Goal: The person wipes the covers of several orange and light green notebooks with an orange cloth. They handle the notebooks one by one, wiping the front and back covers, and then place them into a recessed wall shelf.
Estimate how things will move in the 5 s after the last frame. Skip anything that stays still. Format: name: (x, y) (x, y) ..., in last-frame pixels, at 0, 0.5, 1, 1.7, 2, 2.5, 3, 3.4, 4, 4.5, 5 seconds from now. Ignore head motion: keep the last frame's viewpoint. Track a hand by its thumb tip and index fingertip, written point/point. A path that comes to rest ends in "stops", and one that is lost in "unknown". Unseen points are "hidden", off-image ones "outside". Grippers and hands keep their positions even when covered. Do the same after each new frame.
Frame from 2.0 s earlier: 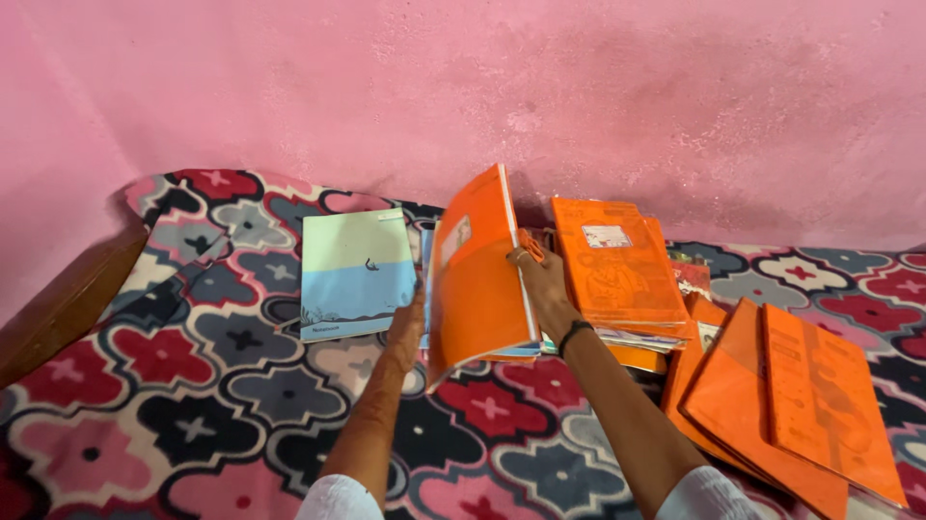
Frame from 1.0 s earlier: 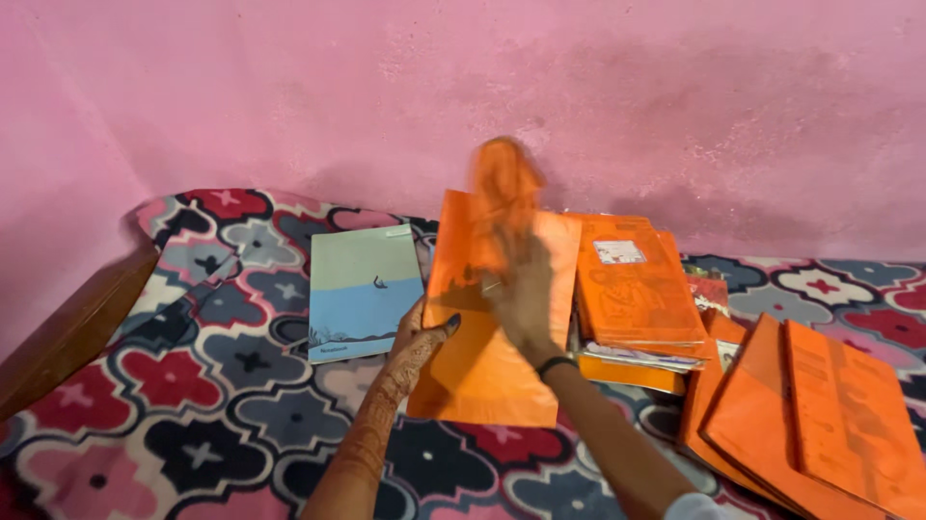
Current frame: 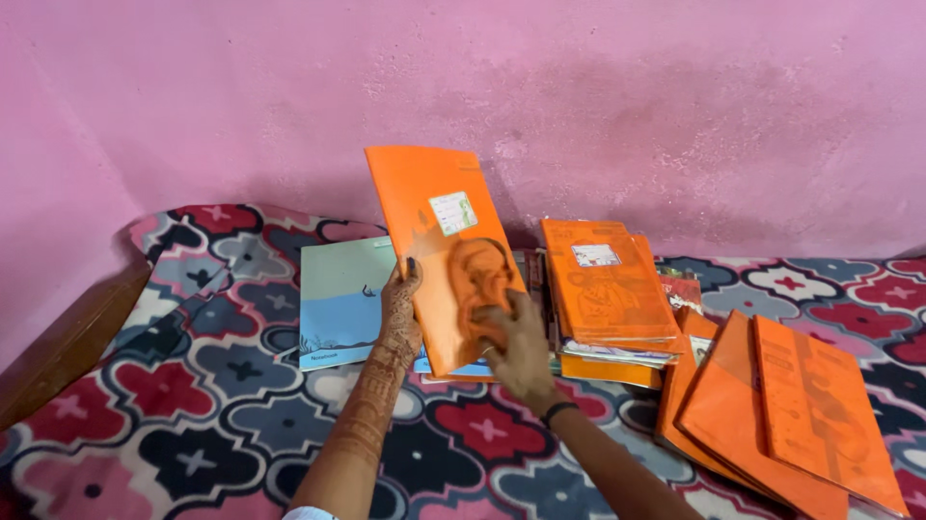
orange notebook with green-and-white label: (446, 257) (445, 265) (446, 264) (440, 246) (445, 234) (445, 124) outside hidden hidden hidden hidden
orange cloth: (482, 286) (488, 254) (510, 281) (492, 313) stops
left hand: (414, 263)/(419, 250) (423, 270)/(424, 258) (414, 280)/(414, 258) (384, 257)/(387, 243) (388, 256)/(391, 244) (381, 165)/(380, 163) outside unknown
right hand: (483, 350)/(479, 319) (488, 294)/(487, 247) (505, 314)/(505, 280) (508, 285)/(503, 282) (515, 288)/(514, 268) (530, 205)/(531, 179) outside outside unknown

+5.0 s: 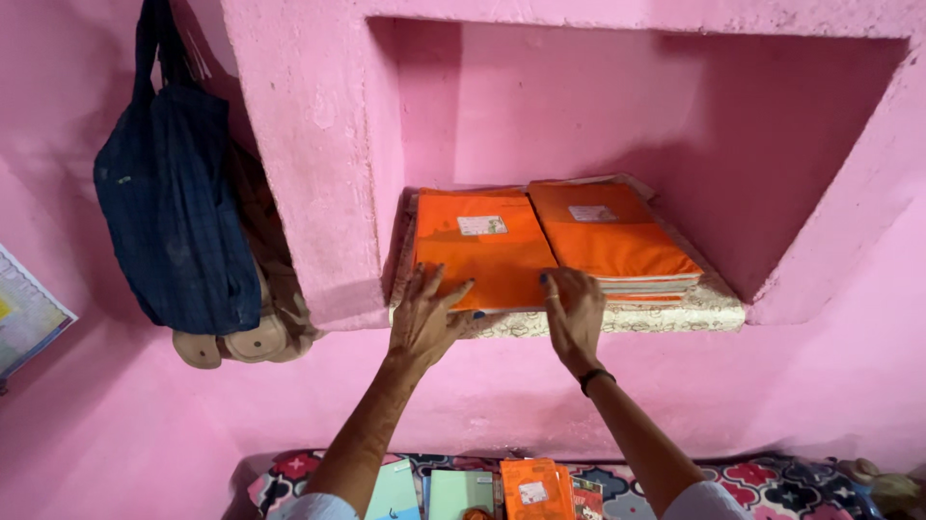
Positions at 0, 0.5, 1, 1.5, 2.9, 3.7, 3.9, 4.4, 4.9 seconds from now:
orange notebook with green-and-white label: (482, 248) (488, 236) (488, 241) (492, 227) hidden hidden hidden hidden hidden
left hand: (473, 313)/(470, 277) (466, 288)/(456, 254) (460, 293)/(460, 262) (475, 303)/(468, 255) (489, 477)/(484, 450) outside/(547, 512) outside outside outside/(602, 518)
right hand: (545, 279)/(548, 276) (534, 291)/(527, 270) (536, 297)/(525, 274) (509, 307)/(527, 263) (547, 467)/(547, 441) outside/(594, 513) outside outside outside

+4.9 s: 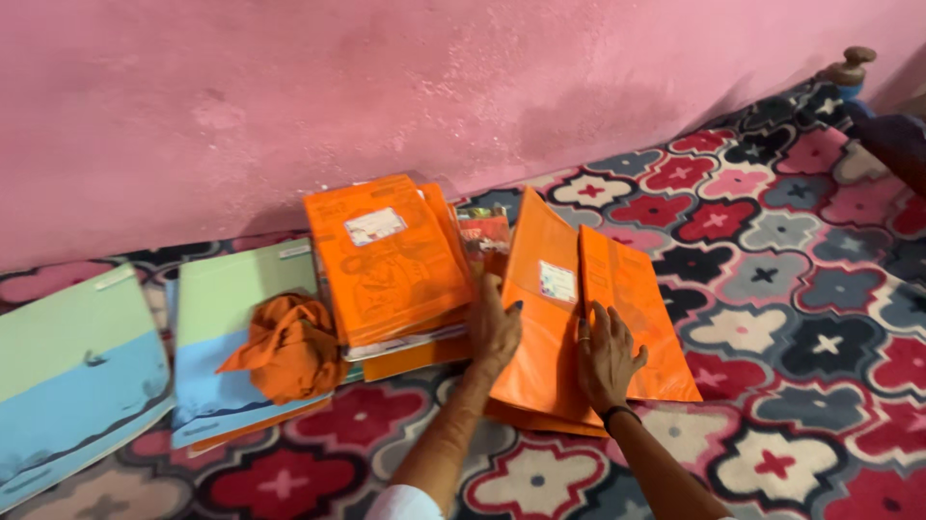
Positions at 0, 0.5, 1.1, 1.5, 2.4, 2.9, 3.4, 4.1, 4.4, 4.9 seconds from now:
orange cloth: (289, 348) (289, 348) (298, 331) (303, 319) (276, 253) (236, 378) (263, 304) (256, 420) (274, 431) (252, 431)
two-tone orange notebook with pink-edged label: (550, 315) (330, 286) (172, 387) (144, 412) (185, 404) (177, 422) (222, 403) (227, 409) (257, 405) (90, 382)
left hand: (517, 301)/(500, 282) (323, 280)/(294, 257) (185, 391)/(165, 375) (152, 423)/(137, 414) (197, 410)/(193, 398) (178, 422)/(168, 406) (210, 410)/(212, 400) (193, 418)/(194, 423) (228, 388)/(244, 381) (119, 361)/(157, 333)
right hand: (581, 326)/(598, 304) (479, 298)/(469, 301) (395, 335)/(425, 298) (318, 372)/(291, 319) (285, 271)/(278, 248) (216, 437)/(195, 398) (217, 337)/(224, 295) (252, 475)/(222, 442) (245, 491)/(228, 448) (254, 506)/(225, 467)

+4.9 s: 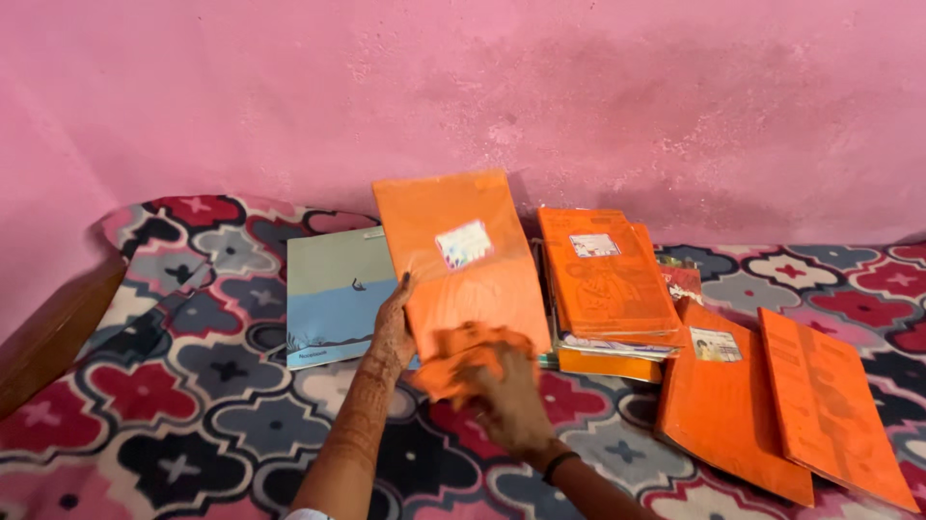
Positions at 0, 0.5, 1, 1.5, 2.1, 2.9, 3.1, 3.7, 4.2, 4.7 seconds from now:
orange cloth: (466, 361) (480, 239) (577, 293) (538, 260) (471, 204) (490, 298) (523, 281) (509, 207) (558, 235) (604, 229)
two-tone orange notebook with pink-edged label: (460, 272) (493, 278) (478, 267) (499, 272) (513, 314) (451, 236) (445, 238) (477, 277) (478, 293) (522, 270)
left hand: (408, 277)/(424, 268) (440, 287)/(448, 277) (411, 250)/(417, 263) (515, 261)/(459, 235) (449, 234)/(496, 231) (367, 226)/(416, 199) (380, 230)/(426, 207) (415, 224)/(465, 221) (396, 229)/(446, 224) (456, 256)/(478, 247)
right hand: (473, 411)/(467, 372) (474, 290)/(481, 244) (594, 273)/(568, 267) (533, 276)/(504, 276) (480, 260)/(480, 212) (487, 339)/(496, 297) (501, 309)/(527, 275) (491, 225)/(517, 184) (546, 245)/(570, 221) (584, 244)/(620, 223)

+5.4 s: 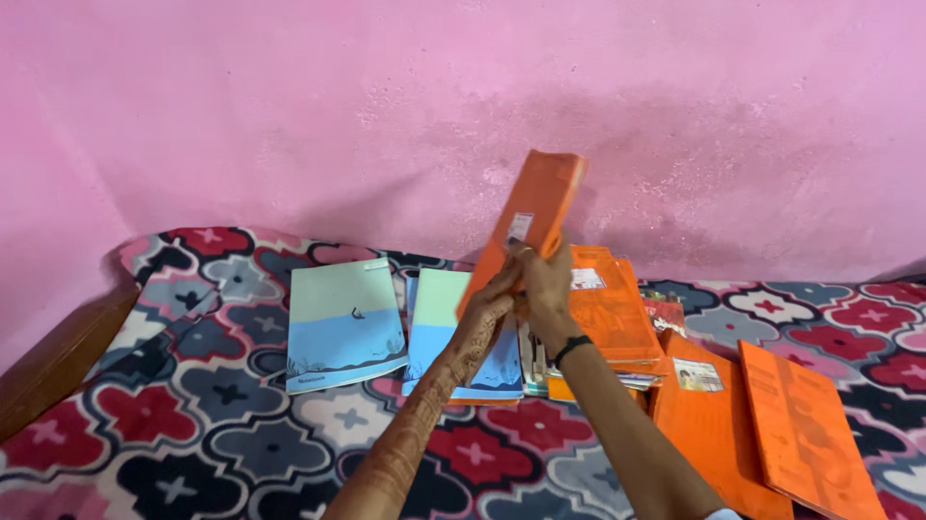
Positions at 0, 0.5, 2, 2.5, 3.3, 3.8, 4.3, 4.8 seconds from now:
orange cloth: (547, 251) (622, 289) (525, 258) (520, 306) (501, 389) stops
two-tone orange notebook with pink-edged label: (524, 235) (510, 310) (483, 296) (457, 286) (464, 271) (465, 265) (454, 225) (460, 69)
left hand: (516, 303)/(519, 261) (454, 283)/(460, 279) (444, 287)/(449, 277) (417, 274)/(425, 281) (404, 261)/(410, 264) (420, 306)/(406, 274) (385, 276)/(379, 254) (364, 134)/(358, 108)
right hand: (517, 243)/(531, 224) (575, 261)/(562, 256) (520, 296)/(529, 257) (518, 321)/(526, 289) (537, 298)/(527, 283) (534, 293)/(534, 271) (522, 263)/(527, 240) (553, 132)/(566, 102)

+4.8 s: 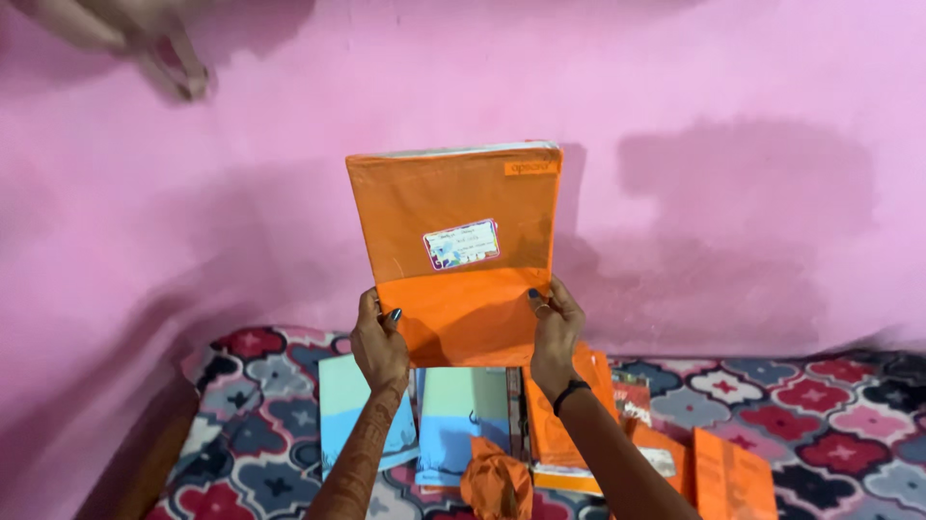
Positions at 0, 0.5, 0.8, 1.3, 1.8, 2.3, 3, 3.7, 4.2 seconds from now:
two-tone orange notebook with pink-edged label: (460, 257) (512, 146) (570, 54) outside outside outside outside outside outside
left hand: (390, 316)/(386, 297) (404, 217)/(398, 183) (432, 141)/(421, 97) outside outside outside outside outside outside
right hand: (533, 298)/(542, 271) (624, 208)/(631, 163) (726, 150)/(721, 81) outside outside outside outside outside outside

